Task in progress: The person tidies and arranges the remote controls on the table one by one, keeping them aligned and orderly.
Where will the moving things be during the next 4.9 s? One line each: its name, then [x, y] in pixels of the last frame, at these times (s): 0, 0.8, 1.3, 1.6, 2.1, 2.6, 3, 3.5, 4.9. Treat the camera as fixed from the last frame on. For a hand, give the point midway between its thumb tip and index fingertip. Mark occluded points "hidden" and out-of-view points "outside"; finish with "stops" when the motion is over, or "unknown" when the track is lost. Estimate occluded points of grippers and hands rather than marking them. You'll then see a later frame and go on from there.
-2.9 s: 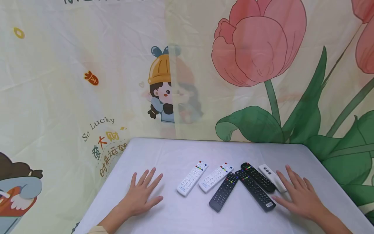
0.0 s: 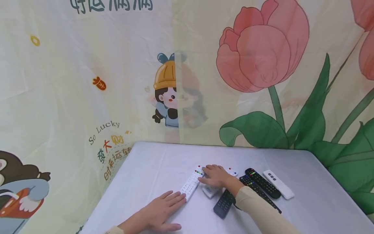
white remote with colored buttons: [192, 184] [182, 186] [175, 188] [172, 190] [170, 190] stops
left hand: [182, 214] [173, 218] [168, 222] [166, 224] [163, 224] stops
right hand: [199, 174] [187, 172] [179, 172] [176, 174] [174, 174] stops

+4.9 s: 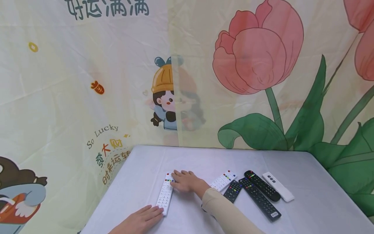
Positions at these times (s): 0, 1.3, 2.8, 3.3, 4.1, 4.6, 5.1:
white remote with colored buttons: [220, 183] [220, 183] [220, 183] [220, 183] [218, 185] [216, 187] [214, 188]
left hand: [159, 229] [163, 230] [203, 210] [210, 208] [210, 209] [209, 211] [208, 213]

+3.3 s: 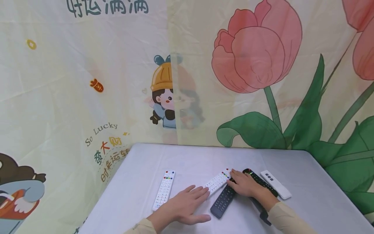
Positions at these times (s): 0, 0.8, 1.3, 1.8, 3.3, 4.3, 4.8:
white remote with colored buttons: [216, 183] [216, 183] [215, 184] [212, 186] [202, 189] [193, 190] [190, 192]
left hand: [208, 205] [208, 206] [207, 208] [206, 211] [199, 220] [194, 230] outside
right hand: [229, 177] [229, 177] [227, 176] [225, 176] [208, 175] [197, 176] [193, 176]

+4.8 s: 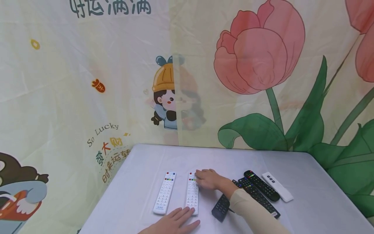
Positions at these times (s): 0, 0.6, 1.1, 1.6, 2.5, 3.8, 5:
white remote with colored buttons: [192, 193] [189, 193] [187, 194] [186, 194] [184, 194] hidden [184, 195]

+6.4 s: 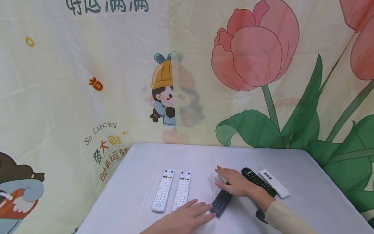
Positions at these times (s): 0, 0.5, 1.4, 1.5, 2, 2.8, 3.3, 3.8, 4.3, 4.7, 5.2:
black rectangular remote: [223, 200] [223, 200] [224, 195] [225, 195] [225, 196] [220, 197] [215, 196] [211, 195] [208, 194] stops
right hand: [214, 177] [234, 179] unknown

